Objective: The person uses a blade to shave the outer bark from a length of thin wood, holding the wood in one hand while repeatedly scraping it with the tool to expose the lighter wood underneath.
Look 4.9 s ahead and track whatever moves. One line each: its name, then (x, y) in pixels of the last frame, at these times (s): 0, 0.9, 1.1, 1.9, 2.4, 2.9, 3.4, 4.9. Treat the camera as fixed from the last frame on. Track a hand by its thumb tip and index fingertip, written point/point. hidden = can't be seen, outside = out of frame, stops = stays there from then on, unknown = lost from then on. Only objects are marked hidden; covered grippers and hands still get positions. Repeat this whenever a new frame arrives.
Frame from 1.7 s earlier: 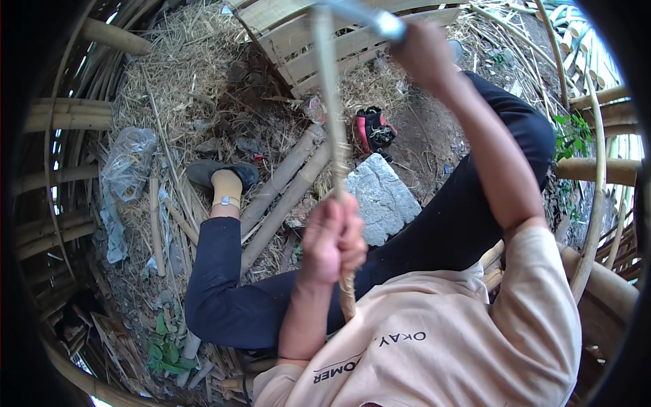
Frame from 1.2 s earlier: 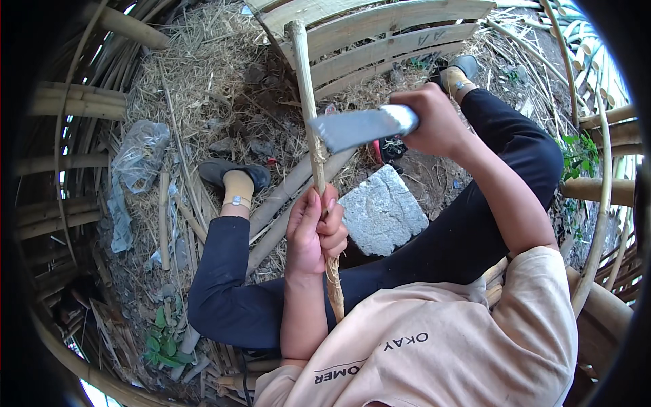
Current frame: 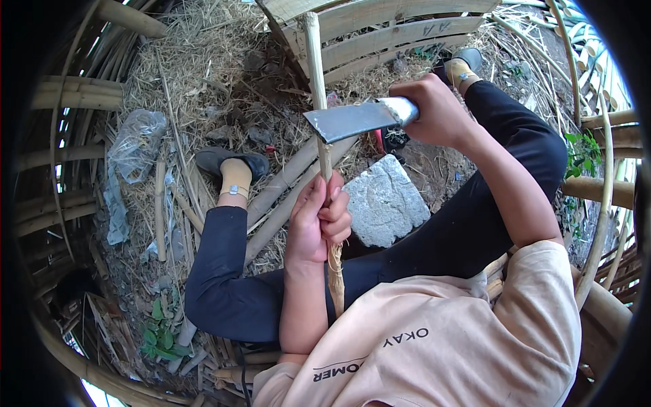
thin wooden stick: (325, 163) (327, 176) (330, 171) (323, 162) (335, 162) (340, 163) (335, 163) (343, 163)
machete with metal handle: (378, 114) (364, 137) (362, 136) (370, 109) (365, 125) (369, 123) (390, 84) (381, 102)
left hand: (314, 176)/(331, 196) (310, 183)/(327, 205) (314, 184)/(332, 206) (324, 175)/(336, 189) (332, 177)/(344, 195) (339, 182)/(350, 202) (337, 178)/(349, 194) (336, 182)/(350, 203)
right hand: (402, 118)/(393, 108) (390, 135)/(374, 120) (390, 136)/(376, 122) (390, 119)/(386, 112) (394, 131)/(384, 122) (399, 118)/(394, 106) (407, 97)/(397, 85) (410, 105)/(405, 94)

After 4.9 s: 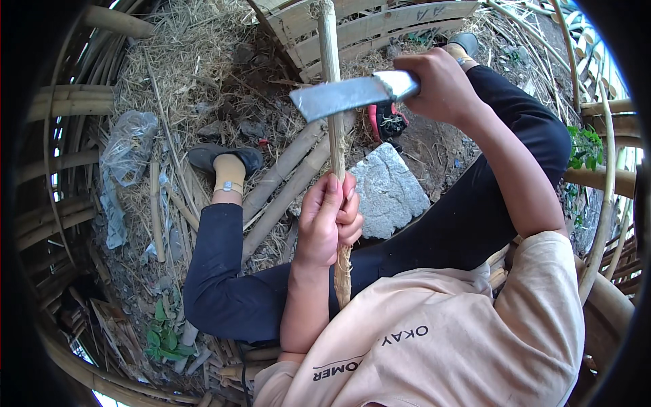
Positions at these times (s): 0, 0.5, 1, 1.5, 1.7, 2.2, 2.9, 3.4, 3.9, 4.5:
thin wooden stick: (338, 155) (339, 165) (365, 154) (341, 157) (339, 157) (344, 161) (339, 161) (351, 160) (354, 161) (337, 159)
machete with metal handle: (376, 89) (371, 119) (408, 21) (402, 48) (392, 62) (381, 79) (400, 48) (381, 68) (410, 32) (368, 113)
left hand: (330, 175)/(346, 197) (329, 184)/(345, 209) (349, 189)/(362, 216) (341, 173)/(356, 177) (337, 171)/(350, 178) (339, 177)/(354, 196) (338, 176)/(351, 195) (355, 189)/(365, 207) (353, 182)/(364, 200) (337, 172)/(350, 188)
right hand: (407, 91)/(401, 80) (399, 116)/(392, 102) (417, 41)/(414, 29) (398, 68)/(410, 63) (394, 80)/(405, 75) (407, 90)/(401, 79) (401, 65)/(413, 61) (411, 78)/(403, 65) (424, 52)/(418, 37) (396, 125)/(399, 114)

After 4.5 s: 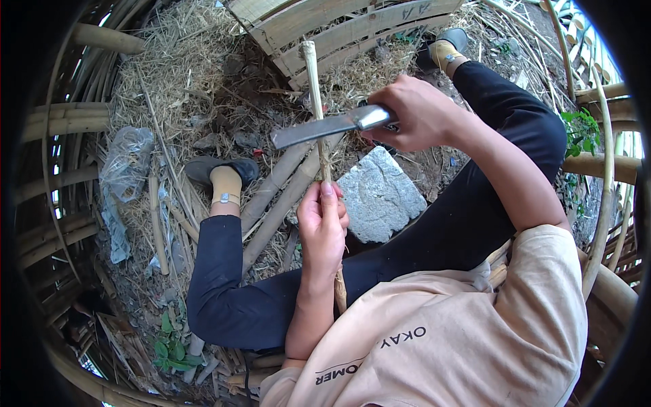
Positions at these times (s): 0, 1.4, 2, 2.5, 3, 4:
machete with metal handle: (354, 120) (351, 119) (370, 62) (350, 133) (346, 111) (351, 126)
left hand: (326, 182)/(341, 197) (330, 182)/(341, 197) (343, 186)/(348, 202) (331, 180)/(340, 192) stops
right hand: (383, 130)/(386, 119) (385, 118)/(379, 112) (397, 70)/(389, 62) (381, 128)/(379, 120) (378, 92)/(378, 85) (379, 123)/(378, 115)

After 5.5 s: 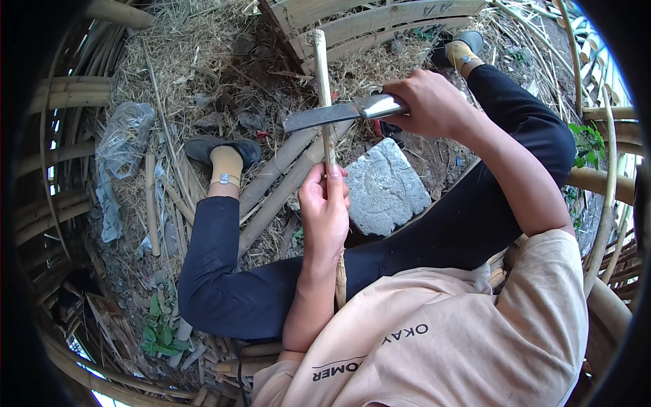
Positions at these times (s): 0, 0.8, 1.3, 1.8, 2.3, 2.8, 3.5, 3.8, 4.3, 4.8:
thin wooden stick: (330, 157) (340, 158) (332, 159) (339, 158) (334, 164) (332, 160) (352, 159) (339, 157) stops
machete with metal handle: (358, 109) (393, 48) (364, 85) (370, 95) (357, 106) (444, 14) (391, 40) (395, 49) (426, 16) (379, 65)
left hand: (335, 165)/(344, 176) (342, 171)/(353, 182) (340, 174)/(349, 190) (343, 170)/(354, 181) (341, 178)/(345, 188) (340, 173)/(349, 179) (356, 180)/(363, 192) (344, 171)/(355, 182) stops
right hand: (388, 117)/(399, 105) (412, 62)/(402, 50) (399, 88)/(395, 79) (404, 94)/(400, 87) (397, 101)/(397, 93) (435, 40)/(439, 39) (421, 49)/(417, 38) (425, 53)/(422, 45) (428, 33)/(432, 28) (399, 79)/(400, 75)

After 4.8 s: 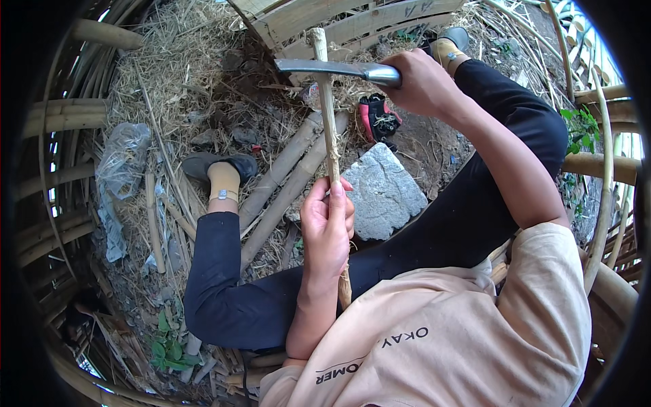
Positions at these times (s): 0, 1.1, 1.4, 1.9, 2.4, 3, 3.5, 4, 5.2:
thin wooden stick: (334, 167) (327, 165) (333, 165) (337, 165) (339, 166) (327, 163) (323, 158) (337, 165) (319, 167)
machete with metal handle: (362, 71) (386, 35) (373, 45) (392, 26) (386, 31) (368, 67) (371, 103) (368, 132) (375, 87)
left hand: (338, 182)/(350, 189) (333, 184)/(345, 191) (337, 181)/(349, 188) (342, 179)/(351, 186) (345, 179)/(354, 183) (328, 179)/(345, 183) (324, 175)/(341, 177) (337, 175)/(350, 182) (322, 180)/(336, 184)
right hand: (383, 83)/(384, 79) (372, 67)/(397, 76) (373, 74)/(393, 83) (393, 61)/(411, 75) (385, 73)/(399, 79) (374, 105)/(396, 100) (387, 126)/(393, 118) (400, 131)/(398, 123) (402, 88)/(392, 80)

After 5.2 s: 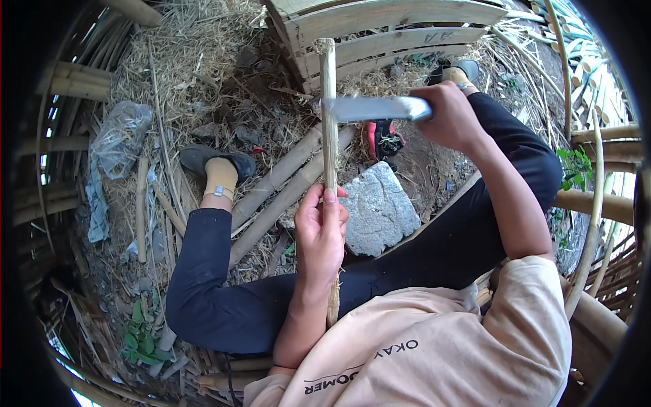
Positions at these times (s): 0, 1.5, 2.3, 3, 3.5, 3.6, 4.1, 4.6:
thin wooden stick: (331, 177) (331, 173) (316, 177) (348, 172) (344, 176) (340, 176) (346, 181) (336, 182)
machete with metal handle: (392, 108) (396, 96) (398, 103) (375, 140) (373, 138) (370, 138) (378, 146) (368, 140)
left hand: (332, 190)/(344, 197) (336, 192)/(345, 203) (320, 185)/(327, 196) (336, 194)/(353, 211) (338, 188)/(352, 204) (336, 188)/(349, 203) (351, 199)/(357, 208) (333, 195)/(346, 209)
right hand: (417, 113)/(409, 104) (430, 93)/(428, 86) (426, 108)/(422, 100) (409, 145)/(404, 134) (402, 145)/(398, 138) (398, 146)/(396, 140) (404, 147)/(400, 140) (396, 138)/(395, 132)

